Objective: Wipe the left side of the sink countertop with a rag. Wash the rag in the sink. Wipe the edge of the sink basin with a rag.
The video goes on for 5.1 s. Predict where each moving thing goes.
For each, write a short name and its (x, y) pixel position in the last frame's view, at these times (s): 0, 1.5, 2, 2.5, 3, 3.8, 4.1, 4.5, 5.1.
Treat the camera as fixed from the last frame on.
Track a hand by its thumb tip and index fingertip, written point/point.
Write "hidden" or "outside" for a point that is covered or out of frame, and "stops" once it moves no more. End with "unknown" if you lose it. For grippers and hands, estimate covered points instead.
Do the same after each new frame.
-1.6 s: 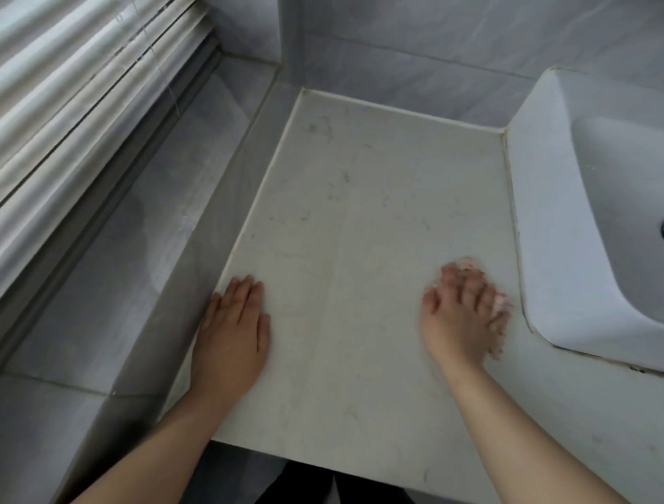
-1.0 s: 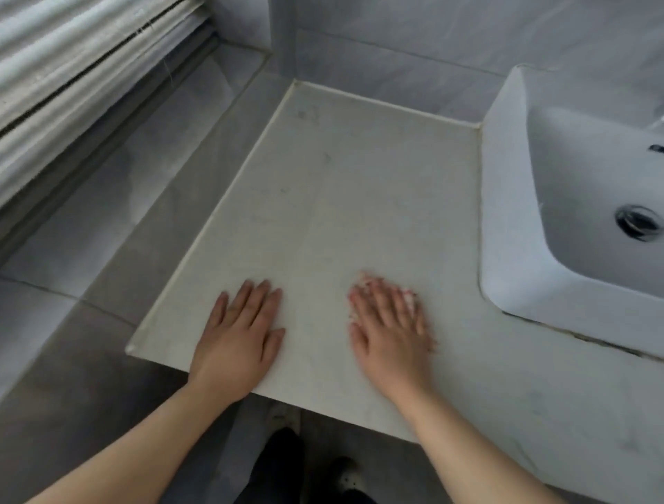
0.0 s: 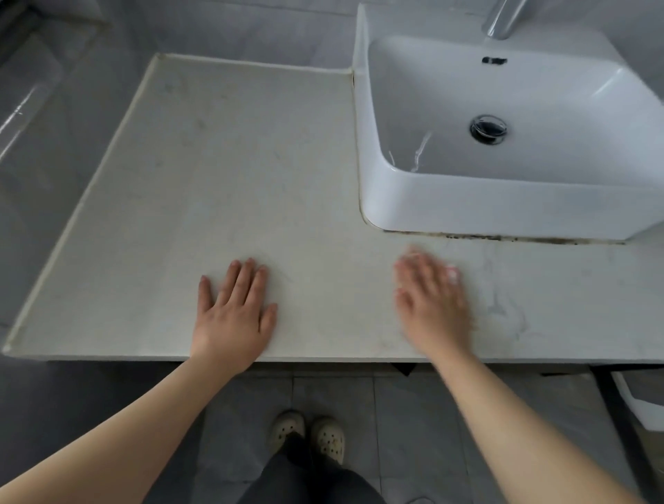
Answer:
pink patterned rag: (436, 281) (509, 85) (487, 113) (468, 75) (447, 22) (417, 17) (435, 19) (429, 23) (369, 42)
left hand: (272, 302)/(261, 262) (499, 68)/(506, 72) (477, 82)/(492, 93) (464, 68)/(445, 60) outside (379, 38)/(364, 14) (374, 38)/(364, 22) (361, 40)/(365, 33) (353, 99)/(371, 85)
right hand: (407, 288)/(411, 263) (522, 43)/(506, 67) (493, 77)/(492, 93) (489, 56)/(492, 31) (472, 2)/outside (395, 19)/(389, 6) (407, 9)/(404, 7) (396, 18)/(396, 4) (357, 62)/(351, 82)

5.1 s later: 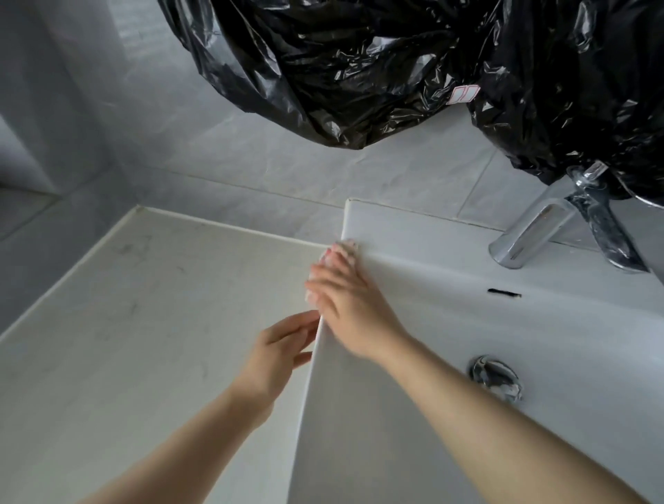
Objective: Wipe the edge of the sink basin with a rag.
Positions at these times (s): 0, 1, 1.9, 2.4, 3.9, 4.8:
pink patterned rag: (338, 260) (343, 280) (305, 380) outside outside outside
left hand: (305, 328)/(330, 318) (307, 366)/(326, 349) (265, 379)/(319, 386) (314, 437)/(341, 419) outside outside
right hand: (314, 290)/(314, 295) (311, 299)/(313, 275) (291, 387)/(307, 336) outside outside outside

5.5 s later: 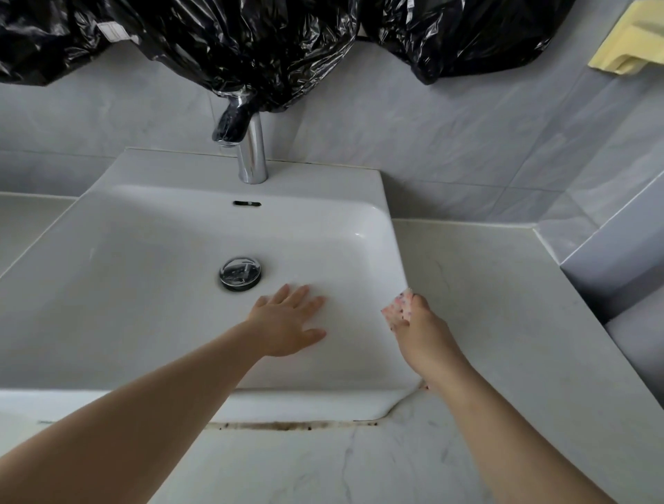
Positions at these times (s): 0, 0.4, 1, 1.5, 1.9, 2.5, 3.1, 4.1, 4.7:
pink patterned rag: (402, 312) (395, 288) (383, 233) (370, 206) (347, 184) (308, 187) (365, 190) (394, 224) (380, 189)
left hand: (324, 328)/(324, 292) (325, 327)/(327, 289) (322, 279)/(319, 249) (320, 275)/(320, 247) (319, 277)/(311, 243) (315, 280)/(310, 247) (316, 277)/(310, 244) (390, 210)/(377, 194) (391, 213)/(373, 201)
right hand: (397, 303)/(399, 292) (385, 276)/(387, 282) (376, 227)/(377, 228) (377, 201)/(372, 205) (312, 179)/(315, 172) (271, 182)/(277, 167) (355, 179)/(357, 186) (395, 207)/(363, 219) (390, 168)/(364, 181)

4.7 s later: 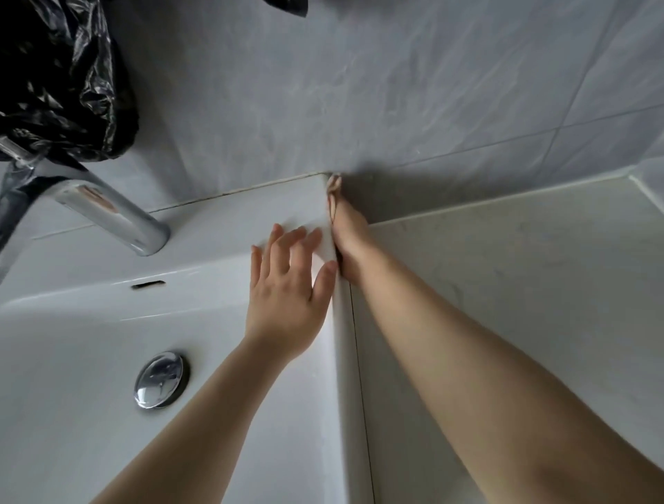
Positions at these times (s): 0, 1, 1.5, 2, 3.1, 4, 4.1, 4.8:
pink patterned rag: (334, 200) (352, 326) (359, 371) (364, 428) (373, 466) outside (378, 498) outside
left hand: (328, 261)/(316, 232) (336, 320)/(328, 258) (333, 317)/(326, 263) (343, 393)/(338, 323) (338, 466)/(339, 394) outside outside outside
right hand: (333, 169)/(313, 191) (349, 306)/(310, 303) (360, 335)/(321, 320) (362, 409)/(324, 373) (358, 437)/(330, 403) (370, 502)/(355, 441) (381, 484)/(360, 437) outside/(343, 489)

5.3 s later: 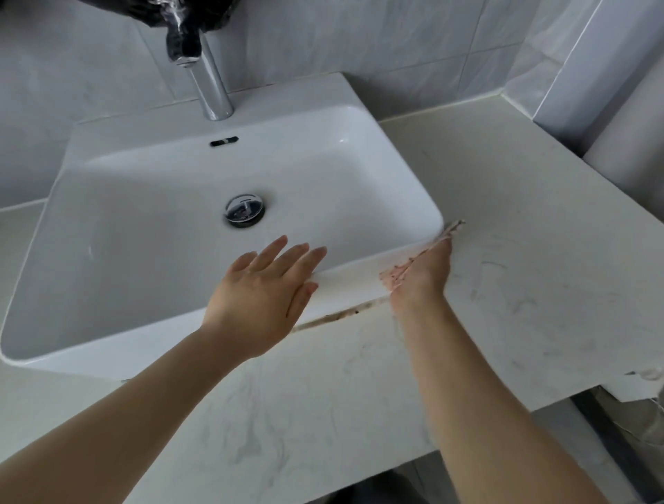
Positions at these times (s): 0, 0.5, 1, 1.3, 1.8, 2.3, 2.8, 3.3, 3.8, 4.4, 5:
pink patterned rag: (417, 260) (393, 266) (372, 277) (373, 274) (396, 275) (354, 277) (335, 294) (300, 299) (283, 306) (274, 313) (166, 349)
left hand: (311, 281)/(316, 252) (304, 281)/(314, 271) (303, 279)/(312, 271) (304, 281)/(311, 272) (241, 306)/(257, 281) (216, 314)/(240, 293) (213, 311)/(237, 293) (179, 322)/(201, 305) (96, 349)/(123, 324) (43, 370)/(84, 333) (19, 379)/(69, 337)
right hand: (444, 229)/(417, 221) (436, 231)/(408, 236) (408, 247)/(390, 247) (405, 245)/(393, 247) (397, 268)/(418, 268) (350, 265)/(380, 270) (347, 266)/(377, 265) (312, 278)/(330, 276) (311, 267)/(316, 269) (295, 288)/(257, 282) (213, 323)/(168, 333)

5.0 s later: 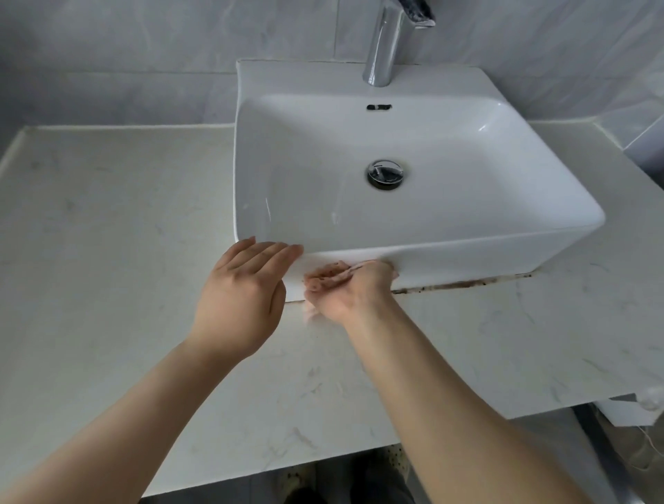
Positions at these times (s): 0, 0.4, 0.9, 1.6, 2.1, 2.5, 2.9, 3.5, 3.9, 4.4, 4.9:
pink patterned rag: (340, 279) (366, 302) (385, 306) (357, 277) (366, 268) (377, 275) (328, 278) (234, 217) (225, 207) (230, 165) (229, 145)
left hand: (265, 270)/(289, 247) (321, 300)/(306, 288) (357, 304)/(364, 311) (352, 267)/(382, 255) (361, 262)/(377, 253) (363, 266)/(391, 264) (323, 275)/(330, 265) (233, 213)/(265, 217) (228, 196)/(267, 199) (234, 151)/(260, 152) (230, 133)/(259, 138)
right hand: (381, 265)/(354, 263) (369, 293)/(371, 282) (376, 285)/(385, 290) (408, 227)/(400, 237) (402, 230)/(399, 235) (403, 230)/(403, 236) (399, 228)/(399, 237) (281, 211)/(277, 223) (273, 203)/(253, 174) (262, 145)/(241, 113) (279, 123)/(241, 94)

